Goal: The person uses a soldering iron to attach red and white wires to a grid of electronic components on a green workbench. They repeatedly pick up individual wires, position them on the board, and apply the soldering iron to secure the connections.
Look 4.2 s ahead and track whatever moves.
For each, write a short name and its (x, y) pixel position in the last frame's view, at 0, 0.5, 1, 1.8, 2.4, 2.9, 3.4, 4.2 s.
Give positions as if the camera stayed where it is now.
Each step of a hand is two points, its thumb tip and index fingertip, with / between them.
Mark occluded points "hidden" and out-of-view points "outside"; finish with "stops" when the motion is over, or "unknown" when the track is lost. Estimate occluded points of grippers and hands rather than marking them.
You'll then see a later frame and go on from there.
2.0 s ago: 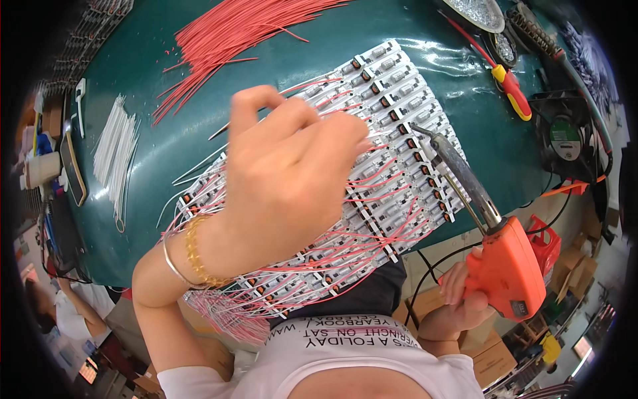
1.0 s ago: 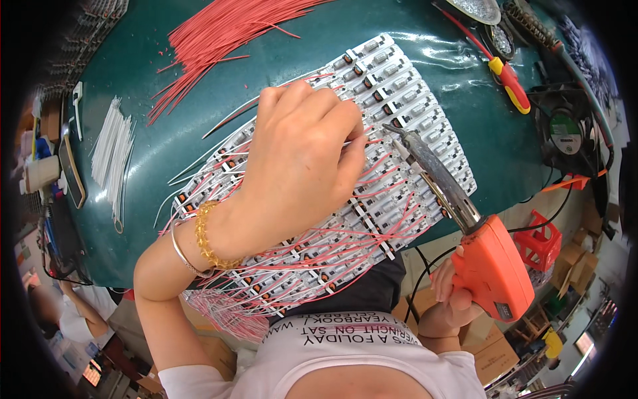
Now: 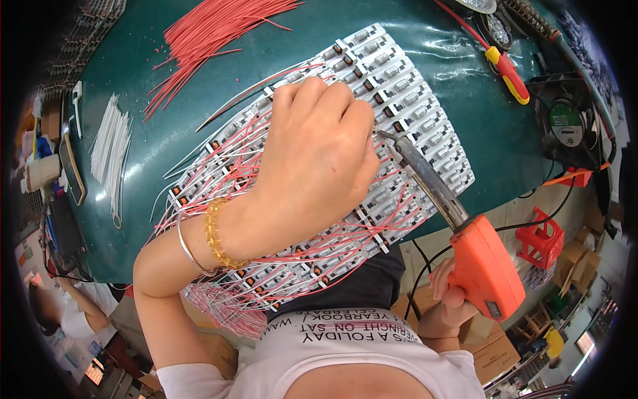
orange soldering gun: (482, 255) (502, 251) (511, 229) (507, 269) (490, 276) (501, 273) (492, 282) (496, 285)
left hand: (360, 140)/(357, 140) (367, 138)/(358, 134) (126, 132)/(121, 133) (348, 164)/(341, 167) (361, 159)/(354, 165) (360, 155)/(354, 161) (369, 172)/(363, 182) (368, 172)/(361, 179)
right hand: (437, 304)/(456, 248) (469, 294)/(475, 231) (491, 264)/(482, 214) (480, 312)/(479, 244) (449, 306)/(445, 293) (462, 321)/(468, 252) (457, 325)/(461, 268) (464, 324)/(467, 263)

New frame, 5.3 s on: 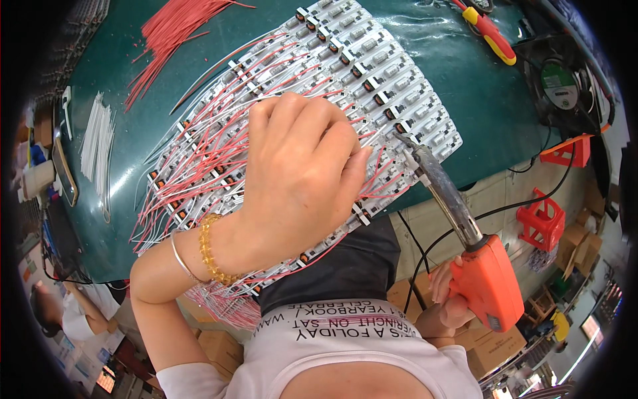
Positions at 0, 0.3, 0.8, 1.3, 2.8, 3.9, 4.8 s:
orange soldering gun: (488, 273) (497, 279) (481, 275) (479, 274) (482, 287) (480, 294) (516, 256)
left hand: (351, 149)/(347, 154) (360, 172)/(354, 184) (360, 168)/(356, 183) (363, 168)/(354, 182) (371, 171)/(366, 185) unknown
right hand: (454, 313)/(451, 262) (463, 323)/(459, 251) (445, 311)/(436, 279) (444, 310)/(438, 277) (447, 317)/(433, 286) (445, 323)/(435, 297) (481, 285)/(495, 224)

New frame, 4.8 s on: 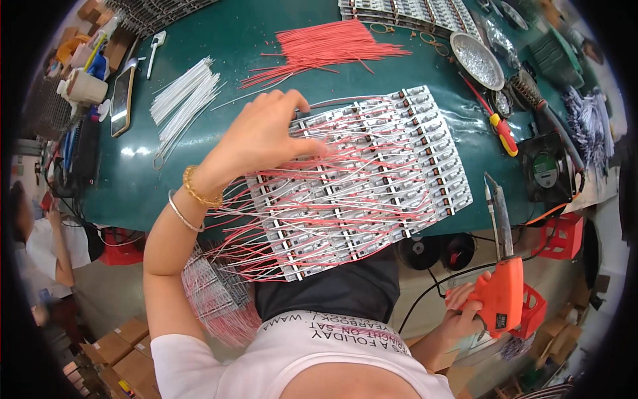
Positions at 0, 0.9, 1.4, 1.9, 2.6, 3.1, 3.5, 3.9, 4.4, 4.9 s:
orange soldering gun: (502, 289) (523, 274) (528, 274) (514, 269) (533, 281) (530, 250) (508, 236) (505, 236) (507, 244) (506, 246)
circuit board panel with red and white wires: (361, 185) (167, 252) (209, 265) (192, 278) stops
white circuit board panel: (409, 10) (409, 10) (409, 10) (409, 10) outside (367, 175) (419, 163) stops
left hand: (317, 140)/(300, 111) (136, 297)/(133, 288) (182, 302)/(181, 300) (300, 1)/(291, 13) outside (342, 240)/(337, 225) (390, 233)/(393, 230) (505, 308)/(510, 293) (529, 334)/(534, 322) (514, 318)/(518, 307)
right hand: (476, 308)/(487, 269) (507, 273)/(479, 284) (506, 266)/(492, 249) (490, 277)/(497, 245) (516, 275)/(511, 249) (505, 241)/(513, 218) (470, 226)/(485, 204) (474, 227)/(470, 225) (481, 230)/(470, 251) (480, 229)/(469, 249)

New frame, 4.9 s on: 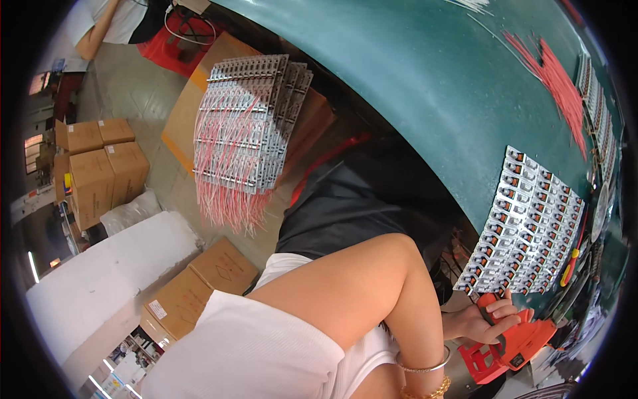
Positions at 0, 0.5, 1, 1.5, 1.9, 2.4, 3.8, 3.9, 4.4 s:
orange soldering gun: (522, 339) (523, 340) (523, 339) (530, 328) (533, 326) (528, 369) (498, 243) (488, 249) (469, 315)
small bunch of white wires: hidden hidden hidden hidden outside outside (463, 104) (468, 111) (465, 151)
left hand: (467, 390)/(476, 384) (467, 386)/(476, 380) (455, 385)/(463, 379) (475, 346)/(485, 336) outside outside (463, 109)/(450, 107) (466, 114)/(456, 113) (474, 153)/(465, 154)
right hand: (520, 312)/(502, 318) (519, 315)/(502, 319) (518, 316)/(515, 309) (517, 305)/(530, 300) (522, 309)/(533, 303) (523, 339)/(534, 337) (461, 260)/(490, 253) (454, 259)/(483, 252) (444, 323)/(438, 288)

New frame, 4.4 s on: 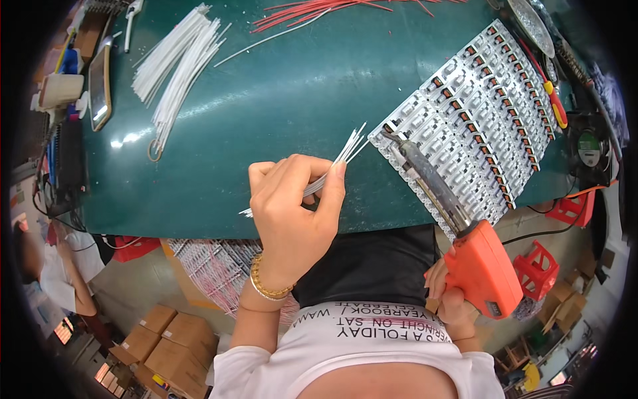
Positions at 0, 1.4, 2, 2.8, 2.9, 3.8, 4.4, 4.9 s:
orange soldering gun: (481, 260) (486, 273) (485, 271) (495, 281) (496, 288) (491, 288) (480, 293) (487, 291)
small bunch of white wires: (327, 176) (339, 170) (339, 162) (333, 158) (352, 187) (348, 186) (362, 185) (361, 184)
left hand: (337, 166)/(330, 178) (340, 169)/(334, 169) (343, 161)/(337, 170) (335, 165)/(330, 169) (347, 185)/(344, 192) (347, 187)/(344, 197) (361, 186)/(353, 194) (359, 182)/(356, 189)
right hand: (453, 297)/(439, 257) (446, 300)/(442, 268) (435, 291)/(435, 284) (455, 318)/(451, 254) (456, 316)/(448, 276) (444, 298)/(446, 295) (436, 300)/(440, 300) (439, 302)/(439, 297)

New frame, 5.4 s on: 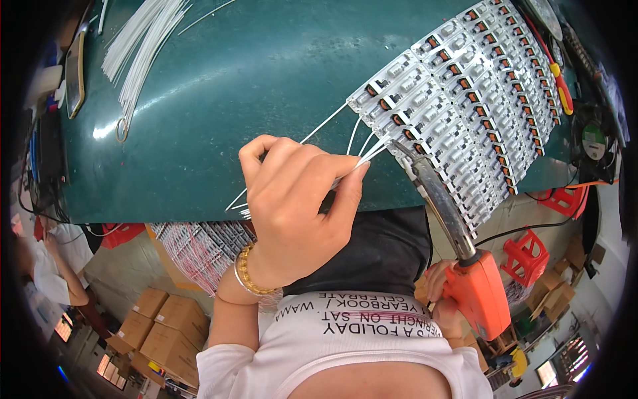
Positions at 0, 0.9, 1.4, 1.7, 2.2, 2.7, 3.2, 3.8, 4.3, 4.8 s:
orange soldering gun: (480, 286) (489, 290) (475, 283) (481, 289) (481, 293) (480, 294) (478, 294) (476, 290) (485, 298) (472, 297)
small bunch of white wires: (357, 163) (356, 173) (367, 177) (368, 175) (381, 186) (382, 185) (382, 184) (384, 181) (392, 196) (390, 195)
left hand: (347, 166)/(346, 171) (348, 189)/(346, 177) (359, 181)/(355, 191) (360, 181)/(356, 191) (368, 191)/(366, 194) (369, 189)/(368, 196) (370, 189)/(369, 194) (372, 187)/(365, 195) (377, 201)/(373, 203) (377, 198)/(378, 202)
right hand: (426, 290)/(429, 285) (453, 330)/(456, 261) (424, 296)/(431, 288) (428, 294)/(433, 290) (436, 299)/(440, 302) (431, 304)/(435, 298) (438, 319)/(438, 300) (430, 291)/(430, 289) (441, 322)/(446, 269) (433, 311)/(437, 293)

